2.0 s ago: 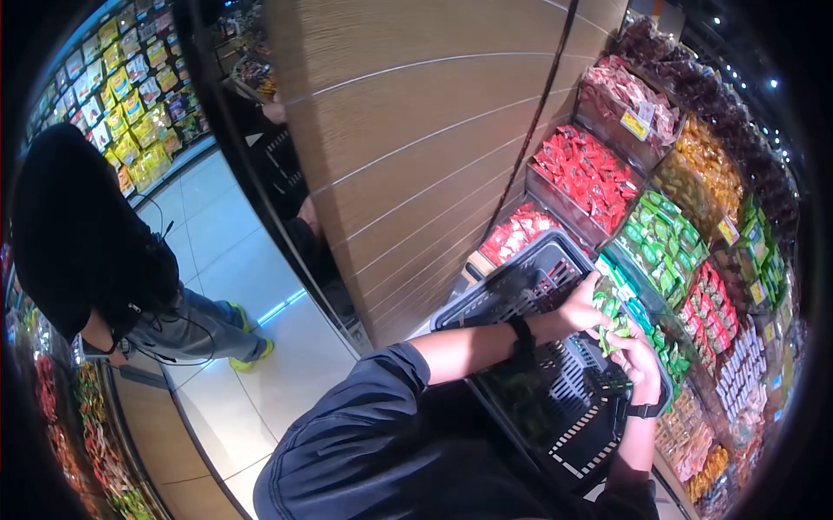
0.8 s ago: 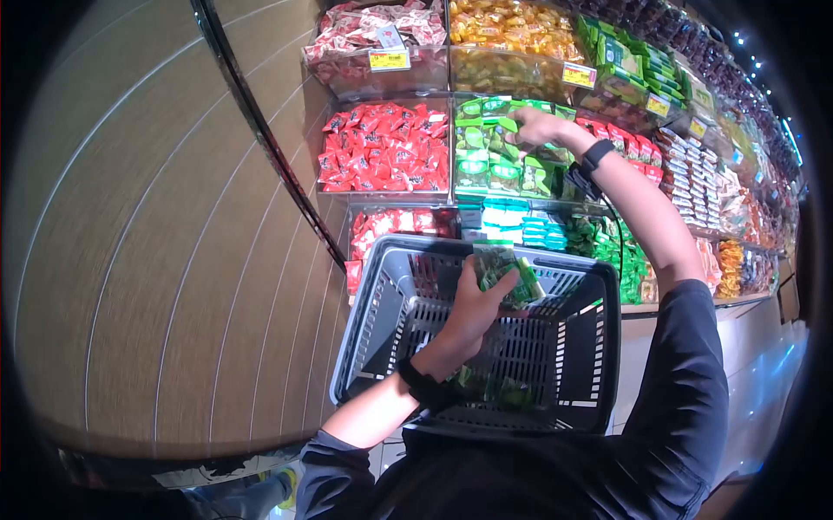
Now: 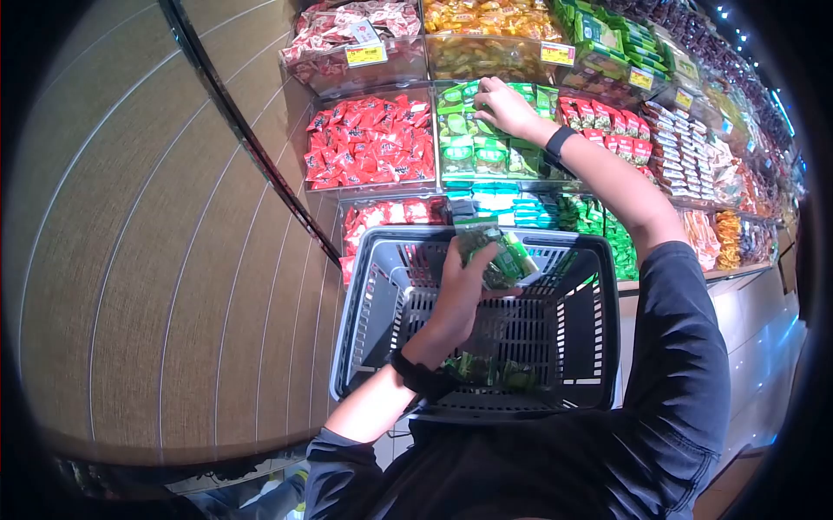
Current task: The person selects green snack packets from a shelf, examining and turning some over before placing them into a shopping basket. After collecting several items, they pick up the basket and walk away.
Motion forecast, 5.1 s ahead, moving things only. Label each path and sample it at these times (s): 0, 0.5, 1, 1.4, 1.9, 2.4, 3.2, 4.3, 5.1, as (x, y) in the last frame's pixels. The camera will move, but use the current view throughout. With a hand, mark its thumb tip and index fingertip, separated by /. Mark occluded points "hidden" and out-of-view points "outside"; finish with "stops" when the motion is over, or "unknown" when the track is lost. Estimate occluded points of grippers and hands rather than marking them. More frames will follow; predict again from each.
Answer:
bunch of green snack packets: (497, 255) (473, 231) (476, 236) (475, 233) (460, 226) (466, 233) (473, 244) (471, 245) (536, 204)
green snack packet: (478, 109) (509, 133) (486, 127) (487, 127) (486, 124) (486, 124) (486, 124) (486, 124) hidden
green snack packet: hidden hidden hidden hidden (490, 221) (501, 213) (516, 108) (519, 111) (530, 106)
left hand: (498, 247)/(489, 234) (466, 227)/(470, 210) (473, 231)/(473, 213) (469, 230)/(470, 214) (450, 224)/(448, 209) (483, 239)/(468, 215) (494, 246)/(486, 231) (483, 245)/(483, 232) (535, 202)/(534, 189)
right hand: (479, 115)/(481, 106) (513, 131)/(516, 119) (490, 137)/(484, 117) (495, 139)/(486, 120) (489, 150)/(488, 160) (514, 213)/(518, 210) (515, 102)/(514, 94) (518, 115)/(525, 104) (541, 144)/(548, 126)

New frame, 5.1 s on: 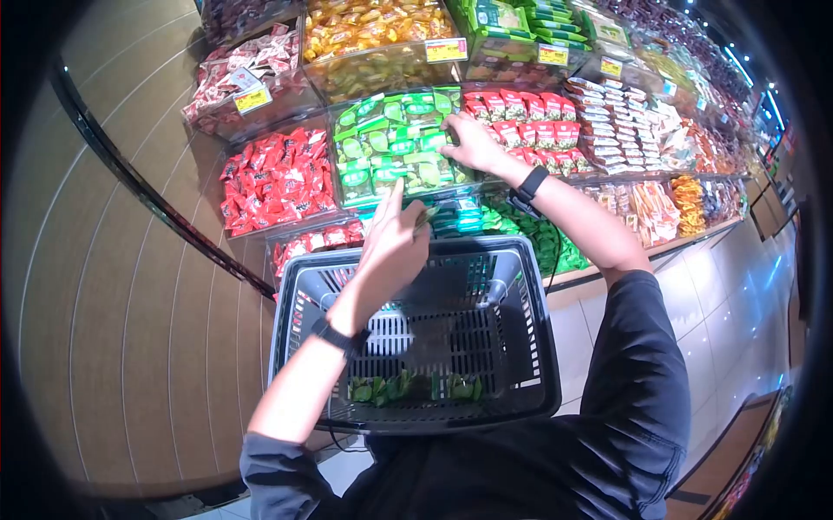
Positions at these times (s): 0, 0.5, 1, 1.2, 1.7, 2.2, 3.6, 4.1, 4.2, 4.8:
bunch of green snack packets: (423, 224) (427, 196) (440, 207) (416, 220) (319, 273) (315, 371) (312, 390) stops
green snack packet: (439, 140) (442, 136) (476, 109) (472, 117) (422, 217) (325, 350) (436, 153) (427, 160) stops
left hand: (421, 223)/(420, 208) (429, 203)/(431, 190) (428, 203)/(430, 194) (422, 201)/(424, 192) (336, 262)/(350, 268) (339, 386)/(323, 354) (324, 382)/(315, 365) stops
right hand: (440, 151)/(446, 130) (442, 127)/(451, 124) (495, 94)/(489, 96) (494, 101)/(489, 103) (452, 190)/(448, 197) (360, 343)/(350, 328) (439, 166)/(448, 136) (438, 182)/(429, 168) stops

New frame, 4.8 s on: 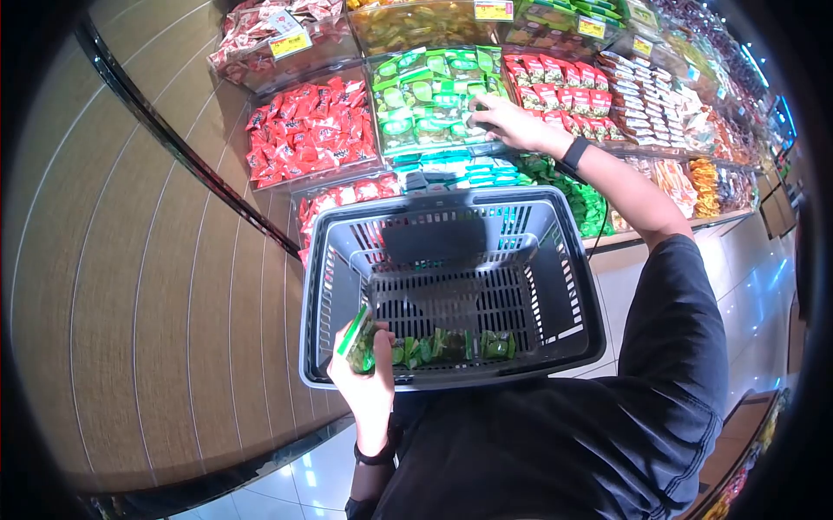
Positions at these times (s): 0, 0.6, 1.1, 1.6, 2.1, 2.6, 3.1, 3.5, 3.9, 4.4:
gray plastic shopping basket: (449, 291) (449, 291) (456, 296) (476, 348) (468, 349) (456, 339) (462, 327) (466, 313) stops
bunch of green snack packets: (358, 341) (336, 348) (293, 322) (322, 393) (320, 404) (308, 397) (312, 399) (279, 402) (373, 403) (365, 377)
green snack packet: hidden hidden hidden (498, 241) (474, 214) (468, 210) (522, 166) (546, 269) (451, 344) (436, 359)
left hand: (378, 334)/(369, 316) (357, 334)/(342, 318) (326, 338)/(319, 321) (354, 406)/(350, 390) (350, 413)/(342, 396) (337, 407)/(326, 388) (341, 402)/(325, 385) (294, 390)/(284, 383) (428, 414)/(410, 376) (421, 384)/(404, 358)
right hand: (488, 133)/(472, 120) (517, 151)/(513, 139) (586, 310)/(590, 256) (606, 354)/(610, 304) (489, 212)/(475, 198) (470, 194)/(465, 190) (563, 152)/(553, 143) (582, 233)/(572, 234) (478, 331)/(472, 347) (454, 378)/(455, 364)

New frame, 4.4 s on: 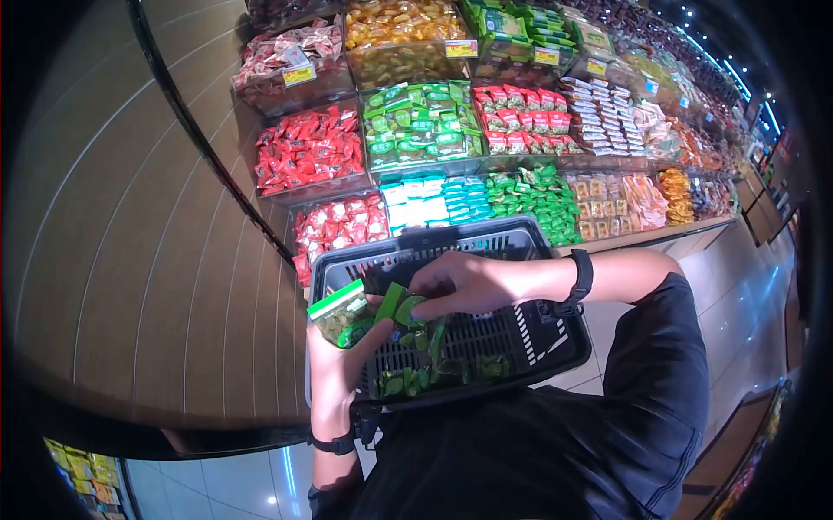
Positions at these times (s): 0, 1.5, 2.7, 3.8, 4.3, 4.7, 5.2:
gray plastic shopping basket: (445, 317) (445, 317) (446, 323) (444, 279) stops
bunch of green snack packets: (341, 316) (321, 336) (344, 373) (396, 166) stops
green snack packet: (404, 309) (439, 101) hidden hidden hidden hidden hidden
left hand: (389, 324)/(375, 301) (342, 331)/(347, 317) (343, 361)/(349, 341) (395, 151)/(409, 151) (393, 150)/(401, 149) stops
right hand: (417, 317)/(420, 312) (427, 89)/(447, 82) (566, 330)/(570, 294) (429, 137)/(439, 139) (430, 145)/(441, 150) (431, 152)/(443, 148) (436, 150)/(448, 148)

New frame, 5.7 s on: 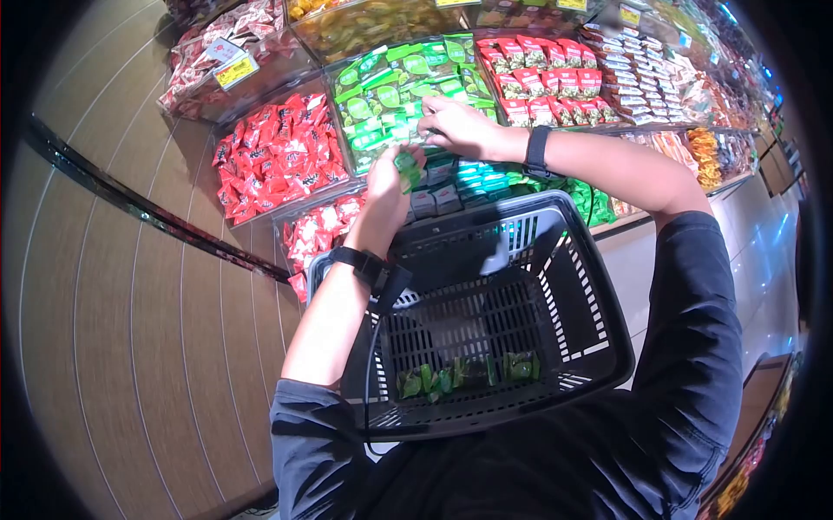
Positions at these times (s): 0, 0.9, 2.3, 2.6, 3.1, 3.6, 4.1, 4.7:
bunch of green snack packets: (407, 169) (390, 174) (384, 99) (393, 96) hidden hidden hidden hidden
green snack packet: hidden hidden (479, 82) (456, 76) (430, 87) (441, 58) (483, 82) (415, 52)
left hand: (394, 145)/(409, 143) (345, 137)/(406, 133) (380, 127)/(374, 90) (394, 116)/(397, 74) (397, 113)/(394, 78) (430, 137)/(400, 86) (430, 128)/(416, 79) (427, 103)/(397, 67)
right hand: (430, 137)/(426, 130) (425, 131)/(425, 122) (483, 73)/(495, 77) (461, 70)/(469, 72) (432, 72)/(442, 71) (447, 50)/(455, 53) (485, 72)/(501, 78) (421, 44)/(425, 48)

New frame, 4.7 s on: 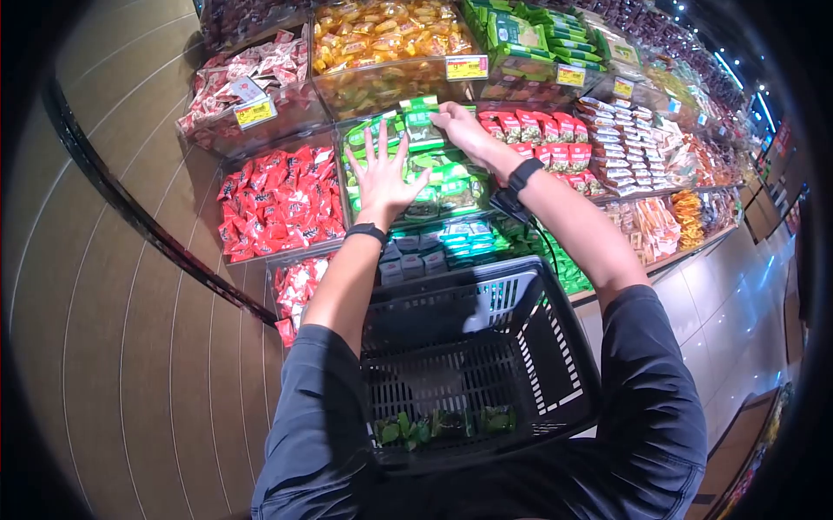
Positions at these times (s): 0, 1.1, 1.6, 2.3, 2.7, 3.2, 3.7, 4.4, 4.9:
gray plastic shopping basket: (456, 369) (456, 369) (456, 369) (456, 369) (456, 369) (439, 375) (435, 371) (425, 381) (425, 381)
green snack packet: (422, 122) (350, 134) (345, 135) (343, 139) hidden hidden hidden hidden hidden
bunch of green snack packets: (445, 424) (445, 424) (445, 424) (445, 424) (445, 424) (445, 424) (427, 419) (362, 441) (353, 455)
left hand: (428, 173)/(403, 134) (421, 175)/(403, 139) (420, 173)/(405, 134) (423, 171)/(401, 125) (377, 300)/(364, 252) (382, 472)/(372, 455) (379, 471)/(371, 454) (328, 423)/(330, 408) (343, 418)/(352, 423)
right hand: (428, 114)/(431, 118) (355, 133)/(365, 125) (346, 134)/(354, 130) (382, 111)/(387, 102) (555, 366)/(544, 334) (463, 417)/(441, 388) (448, 427)/(432, 408) (410, 437)/(389, 408) (381, 405)/(377, 412)

